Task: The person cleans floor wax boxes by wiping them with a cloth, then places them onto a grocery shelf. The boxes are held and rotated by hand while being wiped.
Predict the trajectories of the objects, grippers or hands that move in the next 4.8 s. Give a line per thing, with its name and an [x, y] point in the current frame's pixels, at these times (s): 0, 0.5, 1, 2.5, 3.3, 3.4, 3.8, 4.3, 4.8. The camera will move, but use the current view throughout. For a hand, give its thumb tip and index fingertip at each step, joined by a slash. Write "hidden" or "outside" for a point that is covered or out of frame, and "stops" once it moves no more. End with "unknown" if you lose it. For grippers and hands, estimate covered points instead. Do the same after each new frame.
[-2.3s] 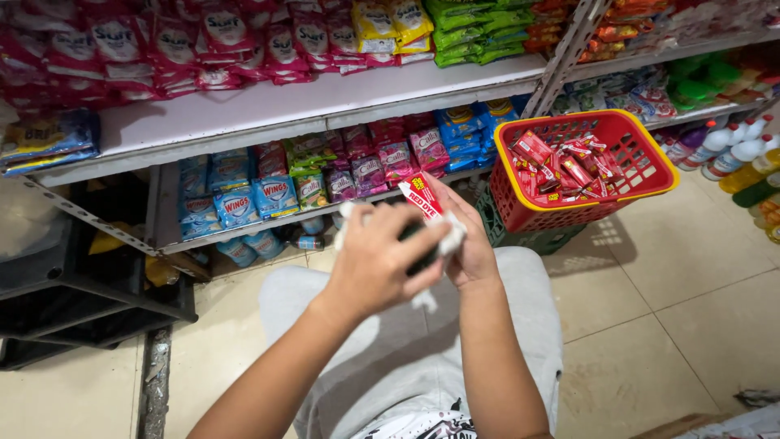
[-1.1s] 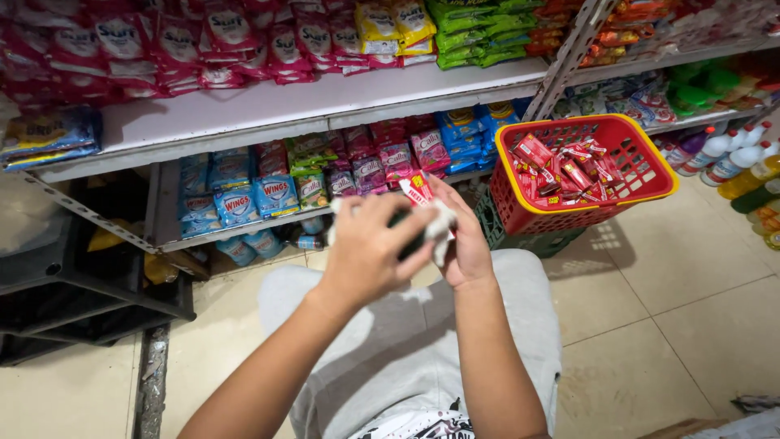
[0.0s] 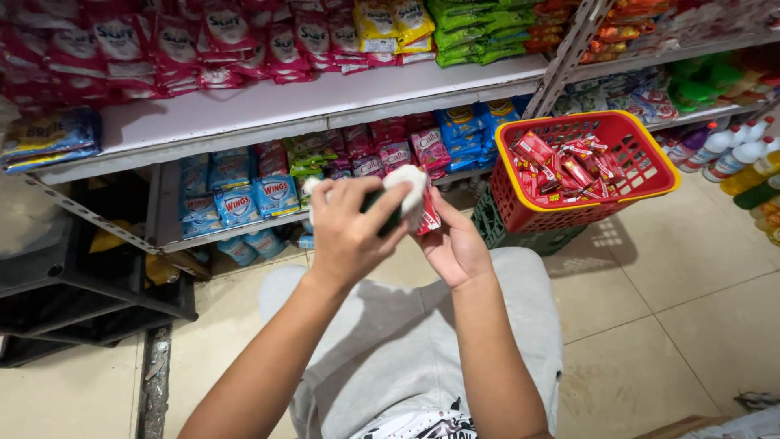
red floor wax box: [425, 212] [422, 195] [416, 198] [415, 185] [416, 200] [416, 201] [437, 233] [429, 233] [422, 217]
white and dark green wiping cloth: [397, 198] [406, 207] [418, 231] [410, 222] [433, 234] [433, 238] [409, 209] [393, 208] [400, 213]
left hand: [410, 220]/[407, 187] [410, 228]/[409, 193] [424, 254]/[431, 226] [417, 249]/[420, 215] [434, 257]/[435, 223] [435, 262]/[438, 229] [413, 226]/[410, 194] [398, 223]/[386, 190] [396, 228]/[392, 194]
right hand: [440, 193]/[422, 182] [439, 194]/[422, 183] [441, 191]/[419, 189] [441, 198]/[422, 189] [455, 190]/[429, 189] [453, 197]/[426, 197] [447, 197]/[423, 189] [439, 203]/[411, 197] [427, 210]/[430, 170]

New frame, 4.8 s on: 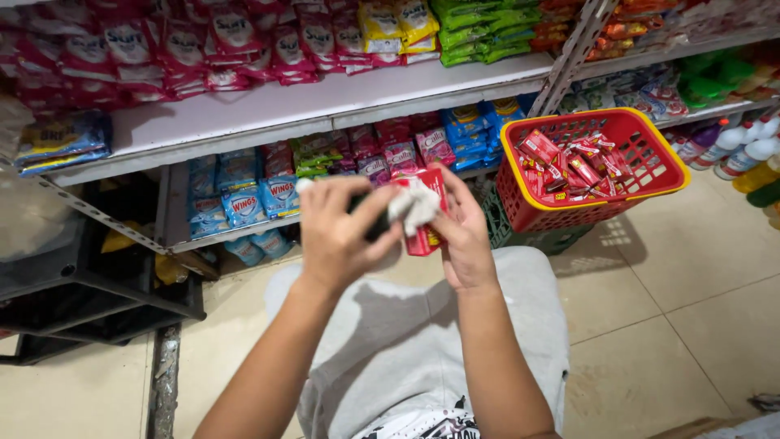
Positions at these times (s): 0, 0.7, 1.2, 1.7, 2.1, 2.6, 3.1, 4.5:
red floor wax box: [425, 212] [444, 207] [424, 185] [437, 217] [450, 156] [418, 132] outside outside
white and dark green wiping cloth: [402, 209] [417, 245] [432, 210] [411, 175] [421, 225] [413, 191] [414, 146] hidden
left hand: [399, 223]/[394, 190] [420, 254]/[423, 226] [440, 228]/[436, 197] [415, 194]/[409, 160] [422, 229]/[410, 195] [417, 184]/[397, 130] [419, 136]/[400, 78] unknown
right hand: [430, 206]/[433, 165] [465, 188]/[460, 164] [457, 189]/[438, 163] [446, 180]/[429, 151] [481, 134]/[459, 111] [448, 135]/[441, 109] outside outside

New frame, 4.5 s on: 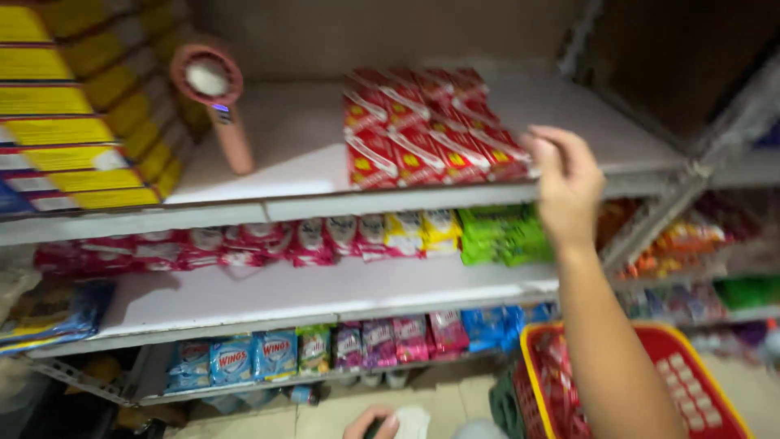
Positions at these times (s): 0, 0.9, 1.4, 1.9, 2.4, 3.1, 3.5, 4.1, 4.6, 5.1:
red floor wax box: hidden [457, 296] [465, 362] [445, 377] [435, 416] outside outside outside outside outside
white and dark green wiping cloth: hidden [418, 413] outside outside outside outside outside outside outside outside
right hand: [533, 147]/[529, 133] [460, 279]/[479, 248] [497, 336]/[473, 323] [474, 385]/[444, 368] [468, 429]/[439, 397] outside outside/[467, 425] outside/[464, 429] outside/[465, 431] outside/[466, 438]

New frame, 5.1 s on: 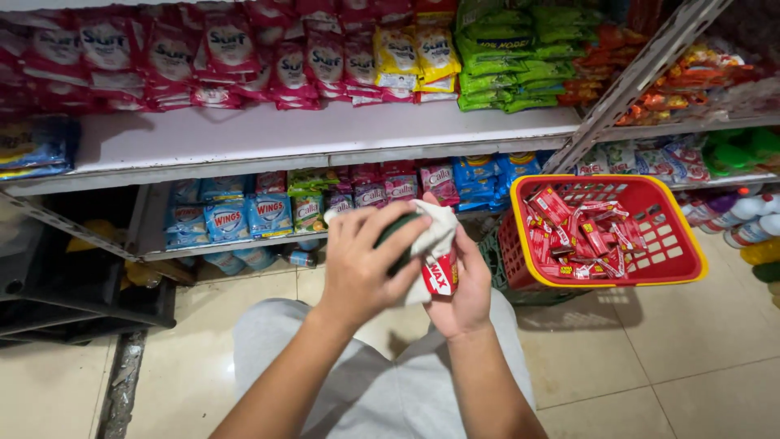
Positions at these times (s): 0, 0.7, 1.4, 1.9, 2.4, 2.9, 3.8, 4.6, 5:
red floor wax box: [439, 268] [425, 230] [424, 235] [415, 237] [426, 240] [434, 227] [416, 311] [416, 247] hidden
white and dark green wiping cloth: [418, 240] [440, 269] [433, 274] [428, 273] [435, 282] [438, 271] [399, 256] [432, 297] [395, 270]
left hand: [425, 261]/[428, 224] [448, 304]/[450, 271] [442, 300]/[443, 273] [432, 290]/[431, 263] [441, 300]/[442, 275] [445, 293]/[442, 262] [412, 272]/[410, 242] [435, 317]/[437, 294] [410, 288]/[400, 261]
right hand: [461, 225]/[430, 197] [459, 231]/[425, 202] [459, 233]/[425, 209] [447, 243]/[417, 218] [460, 240]/[430, 212] [470, 233]/[439, 202] [436, 256]/[405, 234] [453, 239]/[417, 215] [437, 256]/[401, 234]

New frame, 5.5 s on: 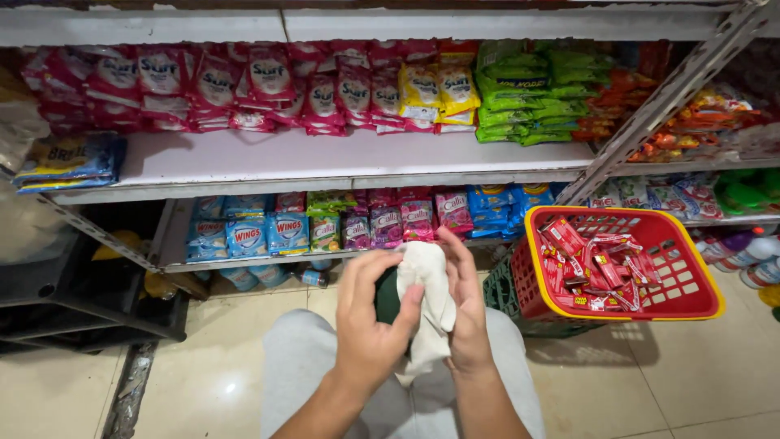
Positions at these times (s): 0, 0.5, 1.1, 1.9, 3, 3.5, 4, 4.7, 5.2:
red floor wax box: hidden hidden [430, 291] [430, 291] hidden [430, 267] [426, 267] [440, 272] [440, 268]
white and dark green wiping cloth: [416, 301] [400, 289] [392, 299] [401, 299] [415, 298] [424, 308] [434, 313] [421, 294] [433, 309]
left hand: [420, 292]/[397, 261] [398, 278]/[383, 256] [388, 282]/[376, 264] [412, 302]/[399, 277] [427, 315]/[407, 275] [424, 322]/[415, 288] [432, 325]/[422, 287] [427, 305]/[408, 259] [449, 335]/[423, 284]
right hand: [429, 287]/[440, 231] [422, 295]/[421, 252] [434, 286]/[441, 248] [451, 293]/[434, 245] [452, 283]/[415, 250] [464, 284]/[423, 248] [476, 286]/[439, 244] [470, 292]/[440, 248] [478, 289]/[443, 246]

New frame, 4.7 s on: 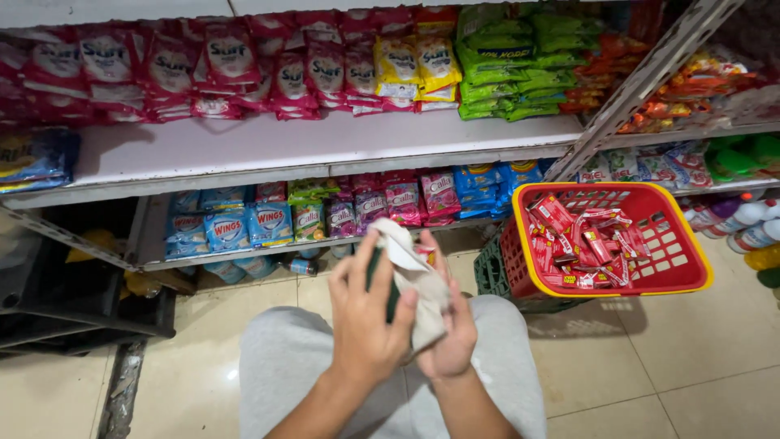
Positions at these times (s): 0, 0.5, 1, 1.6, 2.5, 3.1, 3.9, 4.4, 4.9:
red floor wax box: [427, 259] [426, 255] [401, 260] [395, 262] [393, 269] [434, 245] [408, 252] [402, 245] [407, 242]
white and dark green wiping cloth: [407, 283] [420, 298] [388, 289] [381, 292] [384, 306] [406, 285] [370, 253] [397, 289] [406, 284]
left hand: [414, 294]/[392, 247] [437, 323]/[408, 272] [417, 298]/[375, 243] [408, 295]/[377, 245] [394, 304]/[381, 256] [417, 307]/[398, 261] [395, 268]/[374, 228] [406, 319]/[412, 282] [420, 318]/[421, 283]
right hand: [457, 278]/[426, 233] [466, 275]/[429, 231] [454, 286]/[415, 235] [495, 388]/[478, 364] [466, 237]/[462, 213] [434, 252]/[437, 223] [410, 281]/[429, 224] [432, 268]/[416, 239] [449, 257]/[415, 247]

